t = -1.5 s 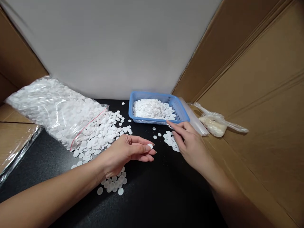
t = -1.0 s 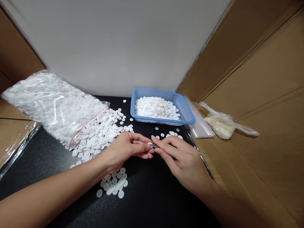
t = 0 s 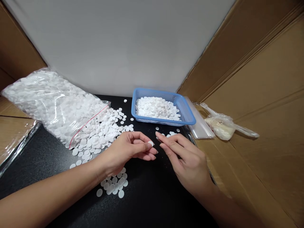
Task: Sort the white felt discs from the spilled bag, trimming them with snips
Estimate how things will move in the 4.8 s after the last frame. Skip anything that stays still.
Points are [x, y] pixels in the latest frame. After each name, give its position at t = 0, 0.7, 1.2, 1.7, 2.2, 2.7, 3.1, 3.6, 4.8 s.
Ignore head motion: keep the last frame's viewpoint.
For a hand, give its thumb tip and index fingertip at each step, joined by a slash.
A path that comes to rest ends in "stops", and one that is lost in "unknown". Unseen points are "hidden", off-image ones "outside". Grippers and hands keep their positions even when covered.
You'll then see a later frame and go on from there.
metal thread snips: [160, 142] [155, 144] [154, 145] [155, 146] [168, 136] [171, 143] [174, 148] stops
left hand: [158, 143]/[152, 147] [155, 140]/[154, 142] [158, 141]/[153, 143] [158, 143]/[153, 145] [144, 179]/[142, 183] [106, 172]/[109, 177] [99, 165]/[104, 162] [98, 164]/[103, 166] [105, 156]/[107, 160]
right hand: [165, 144]/[155, 132] [160, 147]/[149, 132] [160, 148]/[149, 134] [161, 148]/[149, 135] [167, 135]/[163, 130] [142, 145]/[144, 149] [116, 157]/[114, 159] [123, 152]/[123, 156] [119, 157]/[114, 161]

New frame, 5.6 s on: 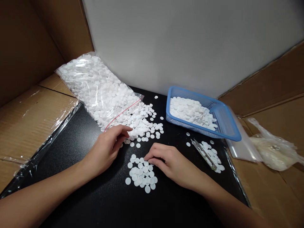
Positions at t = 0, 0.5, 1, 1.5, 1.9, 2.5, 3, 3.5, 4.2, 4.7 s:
left hand: [126, 137]/[132, 134] [146, 197]/[158, 203] [138, 174]/[135, 165] [138, 171]/[141, 174] [125, 134]/[126, 137] [108, 151]/[111, 151] [109, 151]/[109, 149] [104, 146]/[108, 149] [115, 165]/[113, 166] [116, 153]/[113, 152]
right hand: [149, 155]/[144, 160] [148, 140]/[144, 139] [154, 138]/[148, 140] [147, 141]/[143, 140] [141, 138]/[140, 140] [140, 140]/[140, 144] [145, 145]/[143, 152] [143, 145]/[144, 148] [149, 141]/[142, 141] [138, 154]/[131, 159]

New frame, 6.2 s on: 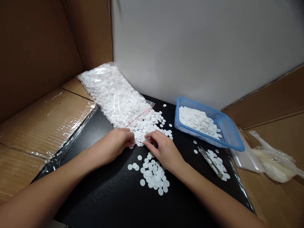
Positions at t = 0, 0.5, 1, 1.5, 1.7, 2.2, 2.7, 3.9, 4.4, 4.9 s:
metal thread snips: [211, 163] [211, 163] [211, 163] [211, 163] [211, 163] [211, 163] [211, 163] [211, 163] [213, 156] [214, 157]
white felt disc: hidden hidden [133, 142] [147, 151] [148, 151] [149, 149] [150, 148] hidden [213, 154] [213, 151]
left hand: [129, 144]/[131, 149] [130, 141]/[130, 144] [133, 141]/[131, 143] [151, 152]/[147, 151] [150, 152]/[148, 150] [153, 151]/[150, 147] [154, 151]/[149, 147] [165, 159]/[164, 153] [218, 157]/[215, 153] [216, 152]/[214, 151]
right hand: [145, 142]/[145, 140] [145, 142]/[148, 145] [159, 145]/[160, 150] [159, 144]/[157, 146] [159, 145]/[158, 148] [157, 145]/[157, 146] [157, 146]/[158, 148] [169, 156]/[170, 158] [212, 151]/[218, 152] [218, 154]/[217, 152]

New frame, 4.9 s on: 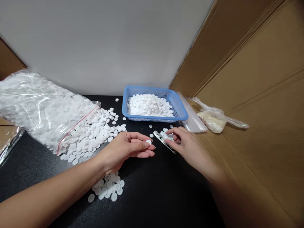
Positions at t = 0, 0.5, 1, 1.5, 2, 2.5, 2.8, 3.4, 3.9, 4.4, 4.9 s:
metal thread snips: [165, 142] [171, 132] [153, 145] [153, 146] [153, 147] [153, 147] [153, 147] [165, 138] [162, 151] stops
white felt disc: [149, 142] [148, 145] [147, 143] [147, 146] [148, 146] [148, 147] [148, 147] [147, 149] hidden hidden hidden
left hand: [151, 143]/[150, 143] [152, 144]/[151, 144] [151, 145]/[151, 144] [152, 147]/[152, 147] [152, 148]/[153, 147] [150, 148]/[153, 148] [150, 147]/[153, 148] [154, 150]/[153, 149] [150, 170]/[145, 172] [73, 217]/outside [73, 205]/[88, 189]
right hand: [166, 139]/[166, 137] [171, 135]/[163, 129] [157, 147]/[147, 137] [158, 148]/[147, 139] [158, 150]/[148, 140] [158, 151]/[148, 141] [158, 151]/[149, 141] [162, 137]/[159, 131] [136, 178]/[142, 182] [101, 196]/[104, 203] [95, 211]/[92, 176]

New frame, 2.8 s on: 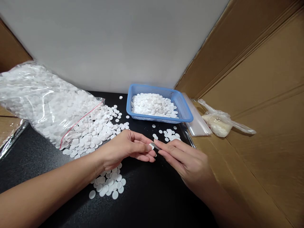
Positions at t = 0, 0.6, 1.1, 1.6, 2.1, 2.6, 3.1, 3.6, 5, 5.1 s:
metal thread snips: [156, 147] [169, 138] [165, 151] stops
small bunch of white felt discs: [109, 182] [109, 182] [109, 182] [107, 181] [109, 183] [93, 182] [111, 177] hidden hidden hidden
left hand: [154, 147]/[157, 148] [159, 150]/[157, 149] [156, 171]/[149, 172] [74, 211]/[75, 224] [74, 200]/[90, 185] [60, 153]/[70, 165] [67, 206]/[77, 178] outside [115, 202]/[115, 164] [115, 201]/[114, 163]
right hand: [162, 151]/[153, 140] [165, 136]/[162, 131] [140, 177]/[145, 181] [102, 193]/[105, 199] [96, 207]/[93, 171] [75, 211]/[69, 201] [93, 189]/[87, 176] [90, 176]/[94, 170] [122, 180]/[119, 189] [122, 182]/[119, 192]

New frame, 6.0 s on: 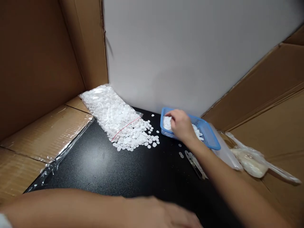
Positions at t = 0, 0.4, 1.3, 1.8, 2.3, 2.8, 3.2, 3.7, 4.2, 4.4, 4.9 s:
left hand: [176, 226]/[187, 213] [139, 163]/[138, 139] [129, 152]/[132, 148] [134, 157]/[134, 158] [137, 166]/[134, 169] [133, 166]/[133, 165] [136, 167]/[136, 169] [133, 165]/[133, 169] [137, 165]/[138, 168] [136, 167]/[136, 169] [136, 163]/[135, 168]
right hand: [170, 120]/[162, 118] [134, 150]/[132, 137] [140, 160]/[140, 158] [141, 165]/[144, 169] [146, 164]/[141, 165] [145, 170]/[147, 173] [142, 170]/[141, 169] [146, 165]/[145, 167] [147, 169]/[149, 172] [145, 168]/[146, 171] [142, 172]/[142, 171]

